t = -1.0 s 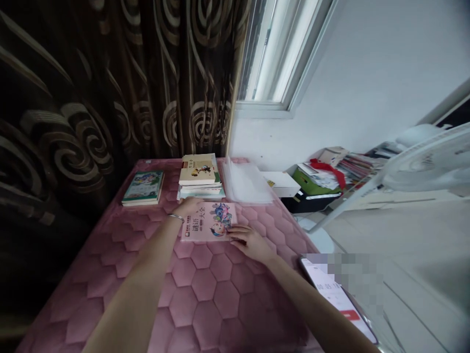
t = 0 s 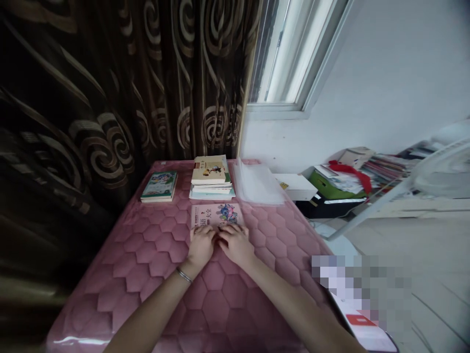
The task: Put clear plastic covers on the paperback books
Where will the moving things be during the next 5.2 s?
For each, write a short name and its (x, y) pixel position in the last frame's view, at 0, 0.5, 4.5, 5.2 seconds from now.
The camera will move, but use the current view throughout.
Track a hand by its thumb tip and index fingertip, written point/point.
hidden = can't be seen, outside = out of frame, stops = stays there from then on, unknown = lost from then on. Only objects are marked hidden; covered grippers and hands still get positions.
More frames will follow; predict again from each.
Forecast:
pink illustrated paperback book: (217, 218) (218, 220) (223, 228) (217, 225)
left hand: (213, 238)/(218, 238) (199, 238)/(200, 239) (212, 226)/(210, 230) (203, 231)/(200, 229)
right hand: (221, 240)/(218, 238) (237, 234)/(235, 237) (239, 227)/(237, 237) (238, 225)/(233, 231)

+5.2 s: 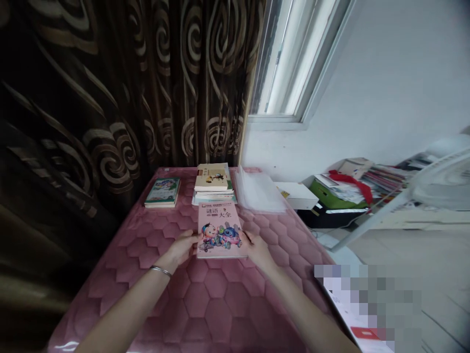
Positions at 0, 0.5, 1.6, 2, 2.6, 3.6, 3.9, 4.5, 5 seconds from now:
pink illustrated paperback book: (220, 230) (193, 221) (163, 191) stops
left hand: (206, 236)/(203, 235) (180, 229)/(178, 230) (147, 196)/(149, 195) (150, 207)/(149, 198) (149, 206)/(149, 197) (148, 210)/(145, 199) (158, 226)/(159, 220) (208, 236)/(208, 228) (205, 235)/(208, 229)
right hand: (240, 231)/(235, 237) (214, 225)/(211, 231) (176, 191)/(178, 192) (176, 193)/(176, 193) (178, 202)/(173, 199) (182, 208)/(175, 198) (217, 236)/(207, 229) (233, 225)/(226, 223) (253, 197)/(250, 195)

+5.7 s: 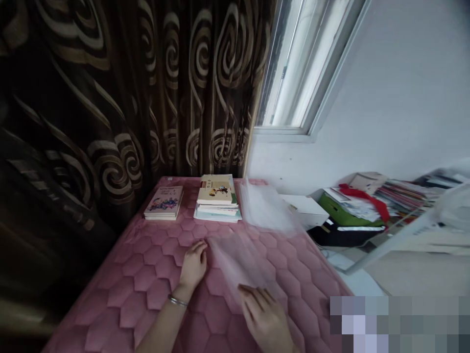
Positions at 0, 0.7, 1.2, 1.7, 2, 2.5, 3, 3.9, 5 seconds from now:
clear plastic book cover: (242, 270) (236, 271) (232, 269) (214, 267) (207, 269) (214, 279) (219, 283) (205, 279) (205, 279)
left hand: (201, 253)/(208, 246) (238, 313)/(239, 291) (244, 320)/(229, 277) (182, 284)/(177, 281) (163, 292)/(159, 284) (225, 310)/(221, 278) (228, 317)/(224, 279) (190, 255)/(193, 253) (168, 253)/(172, 252)
right hand: (247, 297)/(236, 289) (268, 277)/(268, 268) (247, 279)/(242, 262) (243, 272)/(242, 262) (246, 274)/(252, 262) (253, 273)/(250, 262) (262, 281)/(254, 271) (256, 264)/(251, 257) (228, 193)/(227, 193)

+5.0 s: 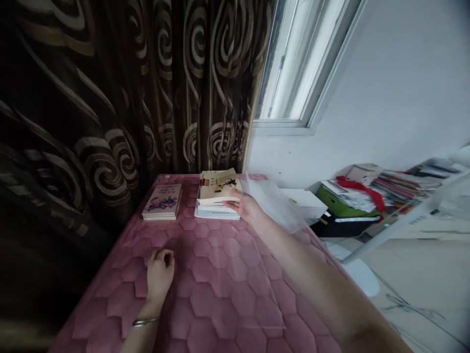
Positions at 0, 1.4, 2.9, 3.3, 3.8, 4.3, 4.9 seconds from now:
cream paperback book with red title band: (220, 186) (242, 274) (246, 278) stops
left hand: (169, 255)/(173, 255) (226, 287)/(215, 261) (221, 281)/(217, 267) (222, 282)/(219, 270) (222, 282)/(219, 271) (221, 281)/(218, 266) (220, 281)/(217, 266)
right hand: (231, 191)/(229, 190) (247, 260)/(249, 267) (253, 265)/(249, 263) (253, 266)/(249, 264) (253, 266)/(250, 266) (255, 264)/(255, 269) (255, 263)/(255, 266)

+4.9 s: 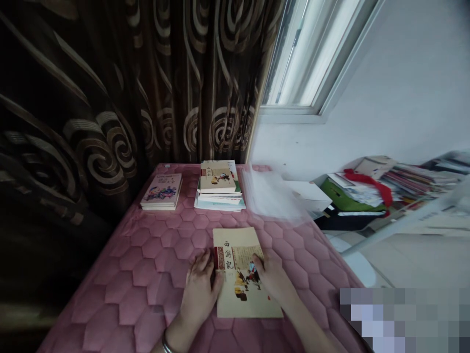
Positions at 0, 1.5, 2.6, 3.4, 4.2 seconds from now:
clear plastic book cover: (207, 273) (207, 273) (225, 274) (223, 270) (221, 252)
cream paperback book with red title band: (244, 271) (244, 273) (227, 299) (224, 300) (220, 295)
left hand: (218, 272)/(216, 257) (220, 276)/(221, 252) (224, 267)/(239, 259) (216, 270)/(231, 254) (197, 319)/(208, 301)
right hand: (255, 255)/(254, 258) (231, 242)/(233, 231) (243, 283)/(246, 296) (243, 277)/(242, 276) outside/(229, 301)

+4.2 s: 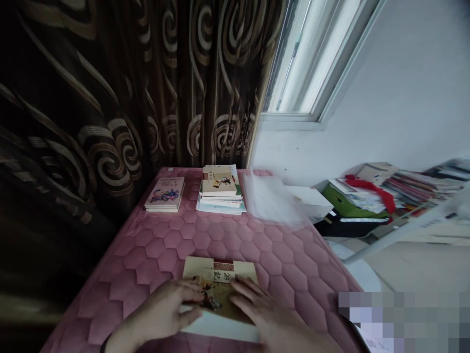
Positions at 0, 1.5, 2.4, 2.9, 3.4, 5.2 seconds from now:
clear plastic book cover: (222, 253) (220, 228) stops
cream paperback book with red title band: (220, 294) (222, 282) stops
left hand: (199, 315)/(209, 299) (199, 229)/(199, 235) (200, 240)/(199, 230) (197, 238)/(197, 230) (198, 238)/(195, 230) (197, 238)/(195, 234)
right hand: outside/(229, 301) (204, 266)/(204, 246) (204, 266)/(202, 248) (240, 240)/(246, 229) (244, 238)/(245, 240) (251, 244)/(256, 243)

